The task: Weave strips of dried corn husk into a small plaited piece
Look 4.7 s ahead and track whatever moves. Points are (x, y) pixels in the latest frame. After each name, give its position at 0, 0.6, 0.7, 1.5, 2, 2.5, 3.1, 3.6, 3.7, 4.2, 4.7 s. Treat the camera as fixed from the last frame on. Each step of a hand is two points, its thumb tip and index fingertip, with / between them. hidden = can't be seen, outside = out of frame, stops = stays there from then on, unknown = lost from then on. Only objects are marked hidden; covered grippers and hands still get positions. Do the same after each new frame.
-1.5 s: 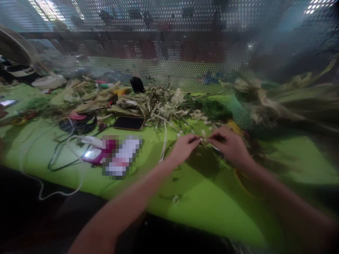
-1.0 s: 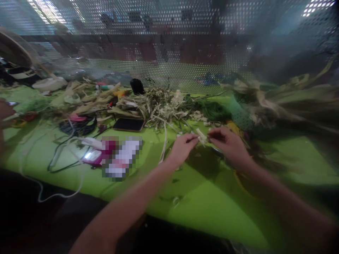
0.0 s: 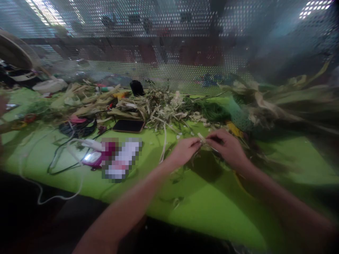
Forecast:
left hand: (201, 142)/(202, 148) (197, 138)/(201, 141) (197, 138)/(201, 140) (203, 145)/(207, 146) (200, 143)/(200, 150) (201, 148)/(203, 153) (206, 151)/(208, 155) (200, 140)/(204, 146) (200, 140)/(204, 146) (201, 143)/(207, 146) (202, 146)/(204, 151)
right hand: (208, 140)/(207, 139) (208, 139)/(211, 143) (210, 137)/(214, 143) (206, 139)/(211, 141) (209, 138)/(208, 142) (209, 140)/(207, 136) (210, 136)/(209, 134) (206, 141)/(210, 147) (208, 141)/(212, 146) (203, 141)/(206, 145) (205, 143)/(206, 147)

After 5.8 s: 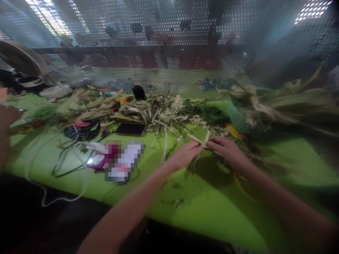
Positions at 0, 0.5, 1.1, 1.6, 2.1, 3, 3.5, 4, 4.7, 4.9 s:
left hand: (203, 147)/(208, 150) (207, 152)/(207, 158) (209, 158)/(211, 161) (203, 145)/(208, 149) (202, 147)/(204, 147) (200, 146)/(198, 151) (202, 142)/(205, 143) (201, 141)/(199, 147) (206, 154)/(207, 153) (205, 156)/(208, 154)
right hand: (206, 144)/(205, 147) (207, 144)/(209, 147) (205, 146)/(206, 148) (206, 140)/(206, 132) (204, 144)/(206, 142) (203, 148)/(206, 148) (204, 146)/(204, 141) (205, 146)/(207, 148) (206, 144)/(210, 147) (204, 146)/(204, 143)

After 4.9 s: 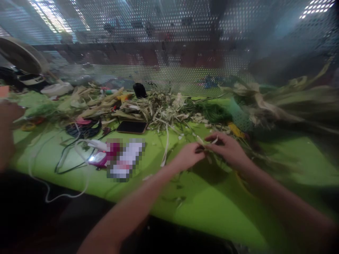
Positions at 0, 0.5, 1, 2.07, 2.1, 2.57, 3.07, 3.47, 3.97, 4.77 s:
left hand: (207, 154)/(209, 152) (213, 157)/(213, 157) (204, 139)/(205, 141) (203, 137)/(198, 142) (203, 137)/(198, 142) (206, 143)/(204, 143) (206, 144)/(203, 143) (206, 143)/(204, 141) (206, 143)/(204, 138) (210, 144)/(208, 143)
right hand: (206, 144)/(206, 142) (206, 145)/(207, 146) (207, 140)/(210, 144) (206, 148)/(205, 147) (206, 148)/(205, 147) (206, 143)/(207, 147) (206, 143)/(209, 148) (208, 147)/(207, 140) (205, 156)/(201, 153) (213, 140)/(213, 140)

